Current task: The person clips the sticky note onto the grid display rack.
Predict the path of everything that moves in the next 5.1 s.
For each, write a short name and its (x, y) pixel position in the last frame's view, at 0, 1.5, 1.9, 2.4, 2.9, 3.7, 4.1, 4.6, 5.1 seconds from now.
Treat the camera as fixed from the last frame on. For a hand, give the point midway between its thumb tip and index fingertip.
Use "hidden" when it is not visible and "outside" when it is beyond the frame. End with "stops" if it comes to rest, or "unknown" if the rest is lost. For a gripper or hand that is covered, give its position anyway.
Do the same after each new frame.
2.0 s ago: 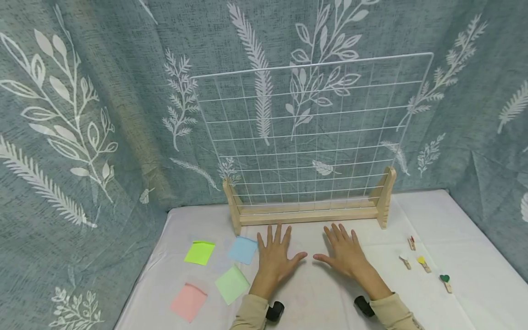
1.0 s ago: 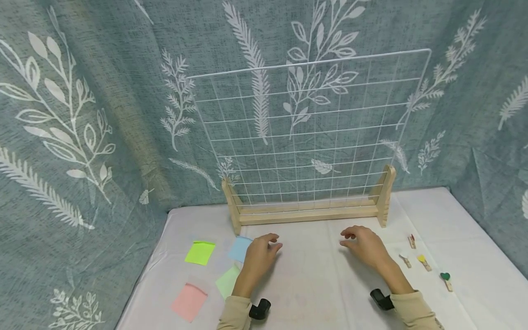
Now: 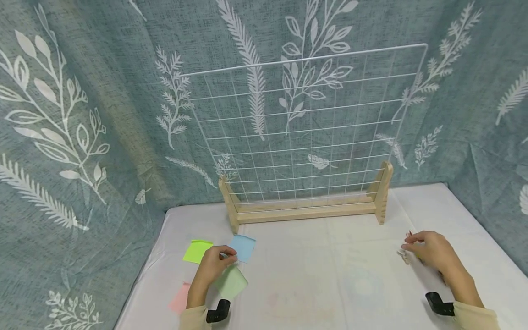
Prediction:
pale green sticky note: (233, 283) (244, 276) (246, 271) (248, 255) (248, 241) (247, 215) (248, 208) (250, 197) (247, 186)
wooden clip with white heart: (403, 256) hidden hidden (348, 237) (334, 223) (317, 201) (314, 189) (311, 179) (307, 168)
left hand: (228, 254) (224, 262) (228, 252) (229, 243) (226, 229) (224, 208) (225, 200) (227, 190) (223, 180)
right hand: (389, 241) (360, 236) (349, 234) (331, 228) (319, 217) (303, 195) (300, 184) (297, 174) (293, 164)

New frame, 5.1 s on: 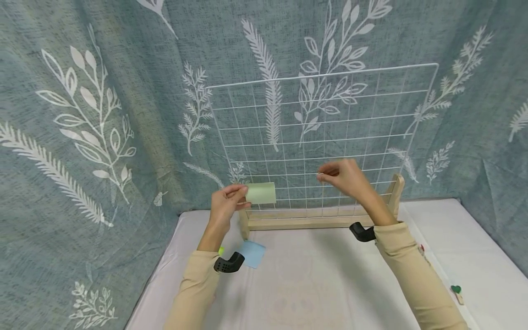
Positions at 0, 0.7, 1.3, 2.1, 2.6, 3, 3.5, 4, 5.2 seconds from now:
pale green sticky note: (261, 193) (256, 180) (247, 165) (247, 138) (244, 124) (242, 116) (245, 109) stops
wooden clip with white heart: (320, 179) (311, 166) (303, 155) (282, 136) (268, 113) (257, 88) (249, 79) (240, 80) (237, 85)
left hand: (237, 187) (232, 174) (221, 160) (223, 132) (219, 118) (217, 108) (220, 102) (216, 97) (214, 102)
right hand: (306, 174) (297, 163) (288, 153) (269, 133) (254, 110) (244, 87) (236, 75) (225, 78) (222, 80)

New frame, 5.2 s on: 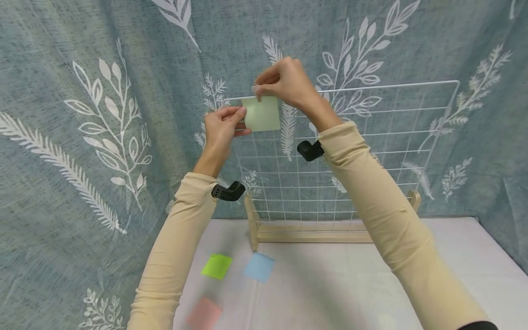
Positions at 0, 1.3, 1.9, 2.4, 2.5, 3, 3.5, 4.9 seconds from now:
left hand: (236, 109) (243, 154) (242, 183) (242, 196) (240, 198) (228, 213) (215, 239) (204, 284)
right hand: (246, 88) (285, 142) (307, 165) (324, 180) (327, 182) (351, 193) (388, 220) unknown

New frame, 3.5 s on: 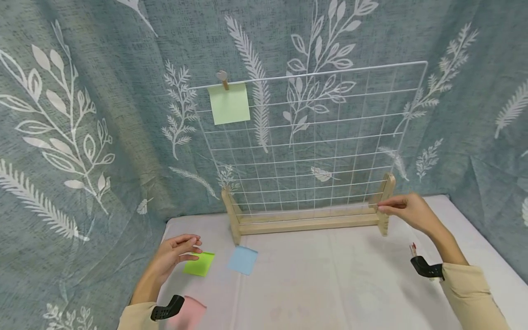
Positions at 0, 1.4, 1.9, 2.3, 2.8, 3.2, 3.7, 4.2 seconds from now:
pink sticky note: (189, 313) (189, 313) (190, 318) (195, 313) (193, 282) (201, 267) (218, 252) (225, 234)
wooden clip with green heart: hidden hidden hidden hidden (436, 257) (421, 243) (397, 229) (377, 214)
left hand: (192, 236) (184, 281) (183, 293) (182, 293) (177, 267) (183, 252) (198, 239) (205, 220)

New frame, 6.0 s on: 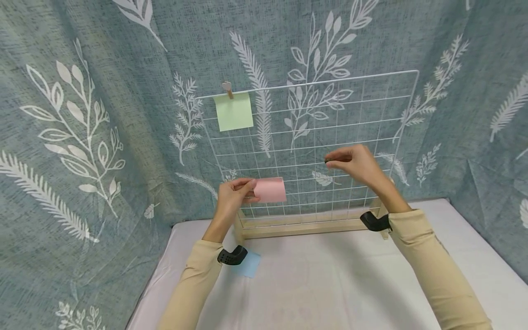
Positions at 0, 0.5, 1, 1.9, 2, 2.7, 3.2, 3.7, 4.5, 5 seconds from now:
pink sticky note: (270, 191) (278, 176) (281, 158) (282, 129) (281, 126) (282, 115) (282, 110) stops
wooden clip with green heart: (328, 164) (319, 149) (309, 130) (303, 93) (302, 90) (283, 81) (279, 84) stops
left hand: (246, 180) (253, 167) (254, 149) (252, 120) (252, 117) (254, 102) (255, 97) (254, 96) (257, 104) (257, 116)
right hand: (314, 161) (306, 146) (297, 128) (290, 94) (288, 89) (269, 77) (265, 83) (263, 85) (286, 80) (290, 109)

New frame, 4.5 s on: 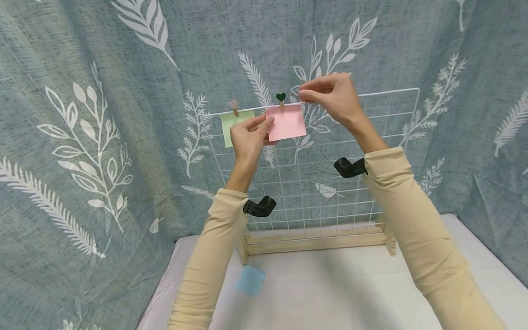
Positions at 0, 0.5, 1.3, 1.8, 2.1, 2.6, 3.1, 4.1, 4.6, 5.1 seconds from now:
light blue sticky note: (251, 280) (251, 280) (251, 280) (251, 280) (251, 280) (251, 280) (251, 280) (256, 268) (259, 270) (260, 270)
wooden clip with yellow heart: hidden hidden hidden hidden hidden hidden (438, 291) (434, 284) (427, 285) (419, 276)
left hand: (260, 117) (261, 128) (257, 165) (252, 189) (250, 201) (240, 222) (236, 251) (238, 261) stops
right hand: (288, 95) (292, 122) (299, 157) (315, 185) (326, 196) (351, 217) (377, 239) (414, 279) (408, 282) (401, 272)

